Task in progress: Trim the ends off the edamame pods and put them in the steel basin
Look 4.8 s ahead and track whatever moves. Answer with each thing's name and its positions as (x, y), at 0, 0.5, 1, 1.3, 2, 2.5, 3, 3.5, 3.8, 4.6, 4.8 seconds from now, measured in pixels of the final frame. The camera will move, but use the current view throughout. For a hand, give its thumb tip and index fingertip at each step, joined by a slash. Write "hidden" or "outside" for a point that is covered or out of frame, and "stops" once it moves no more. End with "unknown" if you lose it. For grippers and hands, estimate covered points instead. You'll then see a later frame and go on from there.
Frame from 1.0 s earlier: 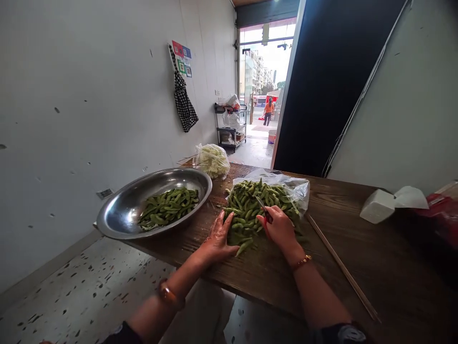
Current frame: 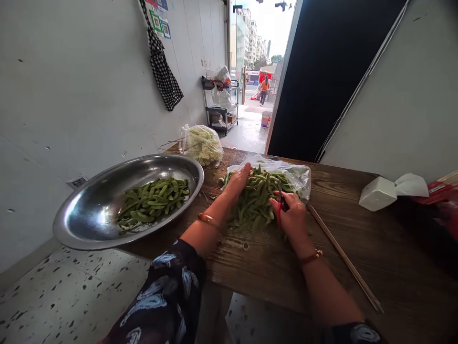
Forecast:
red-handled scissors: (280, 204) (279, 204) (276, 206) (274, 206) (264, 211) (262, 211) (262, 212) (266, 209) (265, 210) (269, 205) (270, 203)
green edamame pod: hidden hidden hidden (243, 192) (250, 201) (255, 205) (252, 204) (248, 196) (249, 196) (242, 195) (232, 197)
left hand: (250, 165)/(254, 170) (242, 195)/(246, 190) (246, 202)/(249, 200) (246, 199)/(246, 196) (254, 200)/(255, 204) (259, 207)/(261, 209) (256, 205)/(255, 213) (244, 193)/(243, 192) (247, 196)/(246, 195) (241, 188)/(240, 192) (240, 187)/(242, 190)
right hand: (271, 200)/(274, 193) (270, 201)/(274, 194) (267, 203)/(270, 196) (265, 205)/(268, 198) (255, 215)/(258, 204) (253, 217)/(256, 206) (254, 217)/(255, 209) (256, 213)/(261, 201) (255, 214)/(260, 203) (259, 209)/(262, 201) (261, 207)/(264, 199)

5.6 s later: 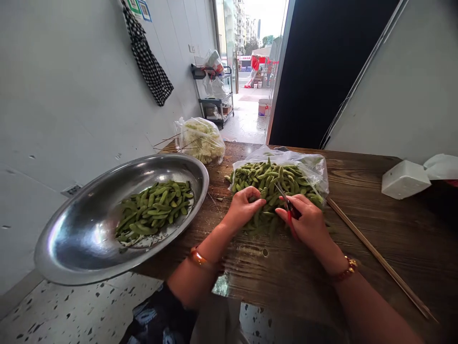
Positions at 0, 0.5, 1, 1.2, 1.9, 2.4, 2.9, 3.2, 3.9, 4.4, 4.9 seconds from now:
red-handled scissors: (287, 204) (283, 209) (281, 211) (282, 214) (282, 215) (283, 214) (286, 206) (286, 213) (281, 212) (286, 210) (286, 208)
green edamame pod: (258, 200) (264, 196) (268, 204) (267, 205) (267, 205) (267, 207) (263, 200) (267, 207) (265, 209) (272, 210) (271, 203)
left hand: (265, 202)/(261, 201) (267, 200)/(267, 200) (269, 206)/(272, 205) (268, 207)/(270, 205) (267, 208)/(269, 208) (268, 208)/(267, 208) (270, 203)/(264, 200) (278, 211)/(273, 209) (267, 206)/(270, 199) (276, 214)/(276, 218) (274, 208)/(273, 207)
right hand: (277, 211)/(278, 200) (274, 216)/(276, 205) (273, 218)/(275, 209) (273, 219)/(274, 211) (274, 223)/(273, 215) (275, 218)/(276, 212) (277, 213)/(277, 201) (276, 214)/(273, 208) (276, 216)/(272, 211) (277, 213)/(276, 206) (277, 213)/(275, 203)

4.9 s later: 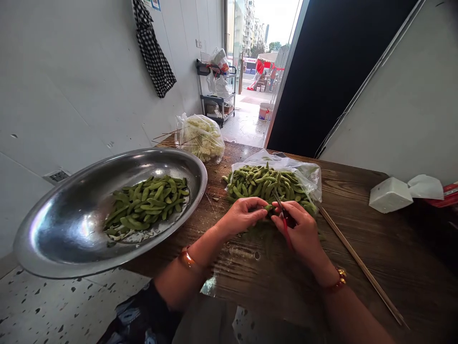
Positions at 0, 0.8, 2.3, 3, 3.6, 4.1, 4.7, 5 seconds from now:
red-handled scissors: (282, 213) (274, 217) (282, 208) (280, 214) (275, 218) stops
green edamame pod: hidden hidden hidden (260, 202) (266, 212) (264, 215) stops
left hand: (271, 212)/(269, 211) (271, 214)/(270, 216) (249, 223)/(246, 219) (264, 205)/(264, 206) (273, 216)/(274, 215) (270, 214)/(267, 218) (271, 217)/(269, 222) (269, 216)/(265, 221)
right hand: (273, 218)/(272, 207) (266, 224)/(266, 214) (273, 213)/(274, 204) (270, 221)/(271, 208) (265, 226)/(267, 211) (263, 227)/(264, 217) stops

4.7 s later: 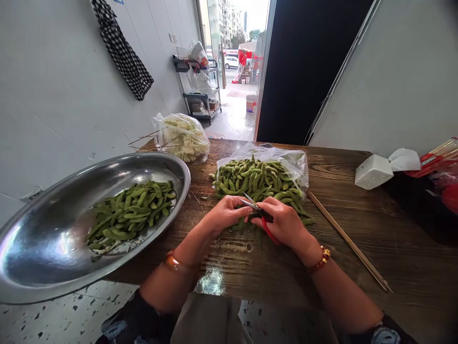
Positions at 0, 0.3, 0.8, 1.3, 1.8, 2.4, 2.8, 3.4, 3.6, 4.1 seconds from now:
red-handled scissors: (260, 213) (260, 212) (267, 205) (267, 206) (268, 206) (260, 208) (259, 209) (261, 210) (259, 208) (264, 220)
green edamame pod: (250, 211) (249, 210) (242, 193) (251, 200) (254, 200) (246, 200) (244, 201) hidden hidden hidden
left hand: (256, 210)/(256, 214) (255, 209)/(253, 215) (239, 192)/(234, 191) (248, 198)/(244, 197) (251, 200)/(248, 200) (245, 192)/(242, 197) (245, 192)/(241, 200) (245, 198)/(244, 205) (243, 199)/(243, 204) (241, 197)/(240, 203)
right hand: (254, 221)/(254, 211) (254, 220)/(254, 213) (256, 214)/(258, 202) (256, 213)/(259, 201) (255, 215)/(260, 202) (253, 215)/(255, 209) stops

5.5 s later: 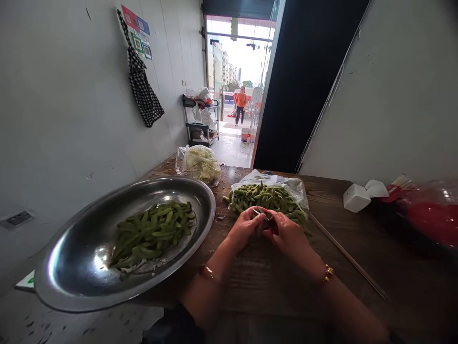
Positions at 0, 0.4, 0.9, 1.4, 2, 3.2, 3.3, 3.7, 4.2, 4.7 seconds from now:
red-handled scissors: (266, 222) (268, 220) (270, 217) (276, 218) (273, 223) (275, 224) (274, 224) (275, 225) (275, 225) (287, 216)
green edamame pod: hidden (258, 218) (257, 218) (248, 215) (249, 214) (250, 209) (251, 209) (254, 210) (253, 211) hidden
left hand: (268, 215)/(269, 215) (262, 209)/(260, 212) (262, 207)/(259, 209) (257, 207)/(251, 207) (258, 206)/(252, 207) (260, 207)/(254, 208) (261, 208)/(255, 208) (264, 211)/(258, 209) (262, 209)/(256, 209) (277, 229)/(274, 224)
right hand: (268, 231)/(265, 212) (273, 230)/(270, 217) (275, 226)/(272, 218) (278, 228)/(278, 221) (274, 233)/(278, 229) (272, 237)/(284, 235) (272, 238)/(284, 236) (273, 237)/(283, 236) (273, 233)/(283, 236) (281, 218)/(289, 227)

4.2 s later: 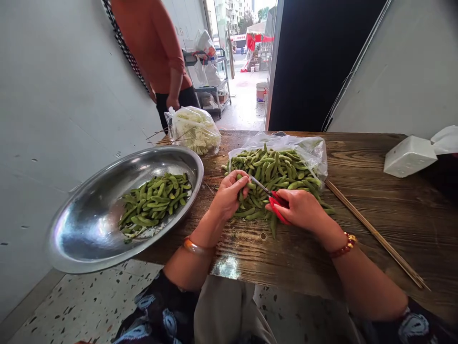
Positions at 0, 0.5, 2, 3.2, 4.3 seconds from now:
red-handled scissors: (271, 195) (285, 185) (271, 196) stops
left hand: (251, 178)/(247, 178) (271, 201)/(269, 195) (261, 184)/(259, 186) (250, 177)/(250, 180) (251, 178)/(251, 180)
right hand: (268, 204)/(281, 207) (276, 189)/(288, 198) (266, 202)/(284, 208) (265, 202)/(280, 208) (264, 201)/(277, 208)

